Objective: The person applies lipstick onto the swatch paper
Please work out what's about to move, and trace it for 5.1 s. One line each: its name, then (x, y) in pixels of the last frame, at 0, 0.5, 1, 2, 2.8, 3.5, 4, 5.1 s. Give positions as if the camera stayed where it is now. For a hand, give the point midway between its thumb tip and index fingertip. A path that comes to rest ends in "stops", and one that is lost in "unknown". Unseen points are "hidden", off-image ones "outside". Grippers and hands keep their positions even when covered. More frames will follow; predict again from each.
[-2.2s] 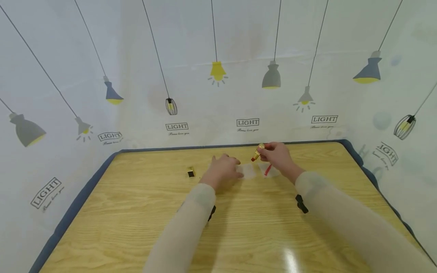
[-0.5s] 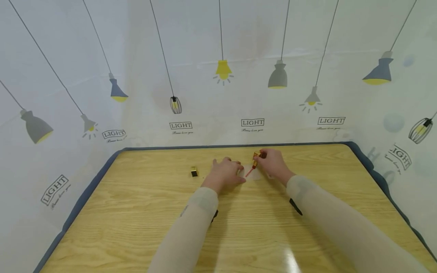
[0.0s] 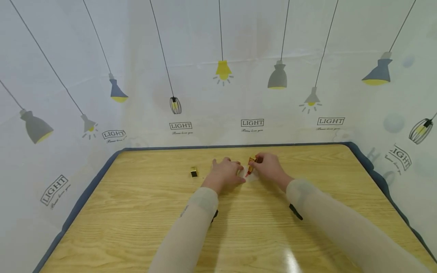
gold lipstick tube with red tip: (251, 165) (247, 170) (253, 163) (259, 149) (233, 155) (224, 167) stops
left hand: (244, 172) (244, 173) (244, 172) (238, 165) (229, 176) (230, 184) stops
right hand: (251, 159) (247, 164) (253, 158) (259, 144) (233, 151) (223, 163) stops

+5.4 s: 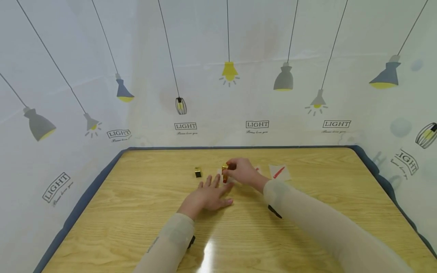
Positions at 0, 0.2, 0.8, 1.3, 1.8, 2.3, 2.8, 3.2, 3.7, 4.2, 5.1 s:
gold lipstick tube with red tip: (225, 172) (227, 168) (232, 163) (225, 171) (231, 164) (241, 150) (253, 155) (257, 176) (262, 181) (262, 187) (266, 181)
right hand: (224, 167) (227, 162) (232, 159) (225, 167) (233, 158) (246, 143) (257, 152) (258, 170) (262, 177) stops

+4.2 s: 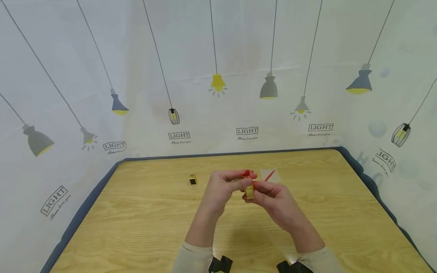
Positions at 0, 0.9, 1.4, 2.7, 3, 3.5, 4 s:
gold lipstick tube with red tip: (249, 188) (253, 182) (256, 192) (257, 182) (254, 182) (255, 186) (262, 193)
left hand: (252, 174) (252, 169) (258, 176) (257, 170) (256, 168) (257, 170) (262, 178)

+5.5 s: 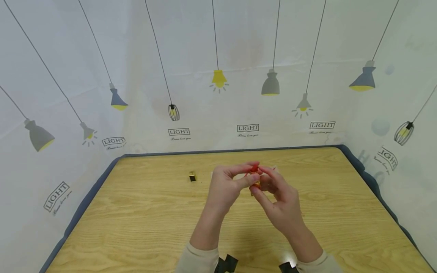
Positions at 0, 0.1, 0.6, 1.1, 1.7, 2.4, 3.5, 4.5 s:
gold lipstick tube with red tip: (256, 180) (256, 180) (253, 185) (257, 185) (258, 184) (264, 182) (265, 197) (259, 180)
left hand: (258, 169) (258, 169) (258, 170) (261, 169) (263, 172) (265, 168) (271, 183) (263, 171)
right hand: (253, 177) (253, 177) (257, 178) (258, 178) (255, 182) (255, 179) (262, 190) (255, 185)

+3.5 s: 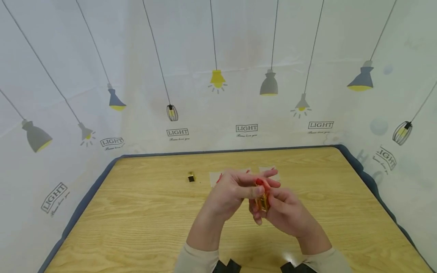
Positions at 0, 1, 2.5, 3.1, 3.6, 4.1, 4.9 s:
gold lipstick tube with red tip: (262, 197) (257, 180) (254, 177) (258, 176) (255, 177) (254, 177) (249, 174)
black and gold lipstick cap: (191, 177) (191, 177) (191, 177) (191, 177) (191, 177) (200, 163) (237, 166)
left hand: (269, 183) (261, 171) (238, 168) (194, 169) (193, 172) (199, 159) (229, 161)
right hand: (259, 190) (253, 185) (253, 180) (256, 179) (254, 180) (253, 179) (254, 175)

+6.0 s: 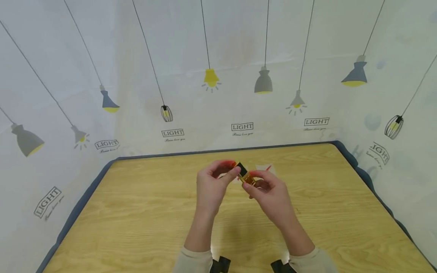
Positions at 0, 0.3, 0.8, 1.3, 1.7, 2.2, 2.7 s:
gold lipstick tube with red tip: (248, 178) (247, 180) (248, 178) (258, 171) (275, 166) (283, 164) (283, 162)
black and gold lipstick cap: (241, 169) (243, 169) (247, 168) (257, 161) (274, 157) (283, 156) (284, 156)
left hand: (238, 164) (240, 164) (244, 163) (254, 156) (270, 153) (279, 152) (282, 153)
right hand: (245, 177) (246, 176) (249, 172) (258, 166) (273, 162) (280, 160) (283, 160)

